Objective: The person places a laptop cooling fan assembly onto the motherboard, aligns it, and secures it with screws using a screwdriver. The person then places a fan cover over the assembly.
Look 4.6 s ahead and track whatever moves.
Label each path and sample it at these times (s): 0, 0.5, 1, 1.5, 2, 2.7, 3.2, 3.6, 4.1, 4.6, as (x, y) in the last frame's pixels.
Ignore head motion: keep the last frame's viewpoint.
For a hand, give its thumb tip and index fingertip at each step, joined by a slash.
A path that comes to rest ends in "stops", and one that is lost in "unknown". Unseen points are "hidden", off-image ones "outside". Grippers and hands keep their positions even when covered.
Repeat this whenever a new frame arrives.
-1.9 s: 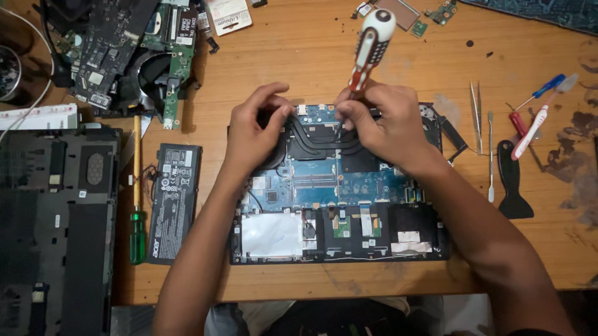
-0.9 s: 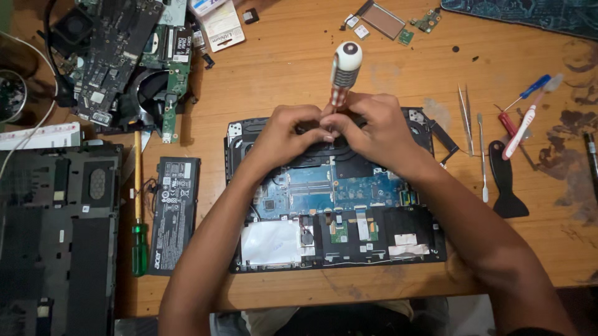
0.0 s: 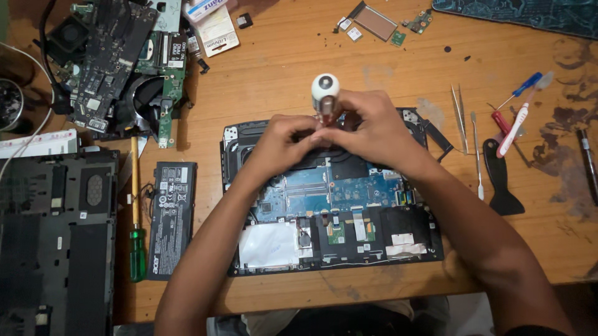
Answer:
red and white flag-pattern screwdriver: (326, 105) (330, 98) (326, 107) (333, 111) (318, 119) (326, 110) (265, 105) (271, 110) (282, 133) (266, 128)
left hand: (321, 140)/(323, 134) (321, 143)/(328, 132) (319, 151)/(325, 143) (317, 152)/(323, 146) (319, 152)/(321, 150) (316, 152)/(324, 146) (274, 147)/(277, 137) (277, 155)/(281, 145) (280, 162)/(281, 152) (276, 162)/(281, 153)
right hand: (319, 135)/(323, 117) (325, 125)/(321, 116) (321, 136)/(317, 127) (314, 147)/(321, 131) (322, 148)/(320, 134) (320, 138)/(319, 134) (269, 132)/(270, 122) (272, 141)/(272, 134) (273, 168)/(282, 146) (270, 159)/(265, 146)

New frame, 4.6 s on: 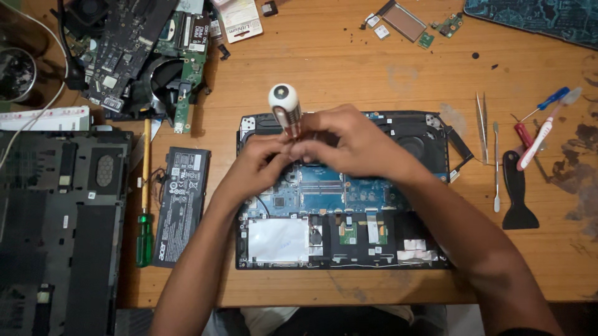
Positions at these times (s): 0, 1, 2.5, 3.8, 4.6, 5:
red and white flag-pattern screwdriver: (291, 121) (316, 91) (299, 104) (301, 100) (307, 120) (451, 36)
left hand: (296, 157)/(301, 148) (271, 120)/(275, 113) (302, 144)/(306, 131) (301, 142)/(305, 128) (301, 146)/(306, 121) (268, 117)/(271, 104)
right hand: (294, 153)/(290, 140) (304, 115)/(301, 116) (298, 136)/(292, 124) (301, 131)/(293, 117) (297, 142)/(292, 131) (432, 66)/(423, 77)

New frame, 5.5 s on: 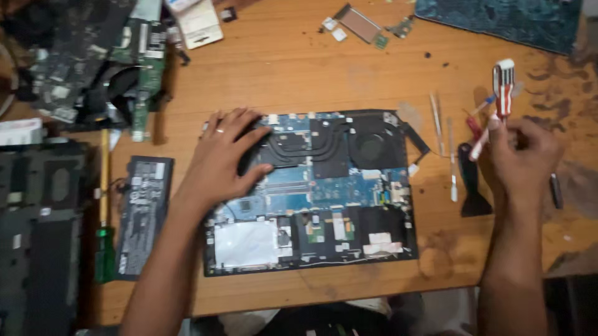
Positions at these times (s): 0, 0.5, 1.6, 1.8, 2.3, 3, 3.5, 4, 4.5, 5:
red and white flag-pattern screwdriver: (504, 105) (517, 100) (584, 64) (556, 63) hidden hidden hidden hidden (550, 93) (532, 85)
left hand: (270, 168)/(267, 129) (274, 166)/(269, 126) (274, 163)/(262, 122) (273, 161)/(261, 120) (271, 167)/(258, 124) (272, 170)/(257, 126) (270, 169)/(256, 126) (224, 129)/(222, 114) (157, 117)/(174, 125) (112, 163)/(160, 132)
right hand: (496, 122)/(490, 130) (511, 115)/(513, 120) (564, 115)/(578, 101) (561, 110)/(570, 94) (571, 76)/(575, 60) (559, 72)/(551, 63) (565, 69)/(547, 65) (548, 93)/(526, 91) (539, 145)/(522, 145) (538, 140)/(516, 136)

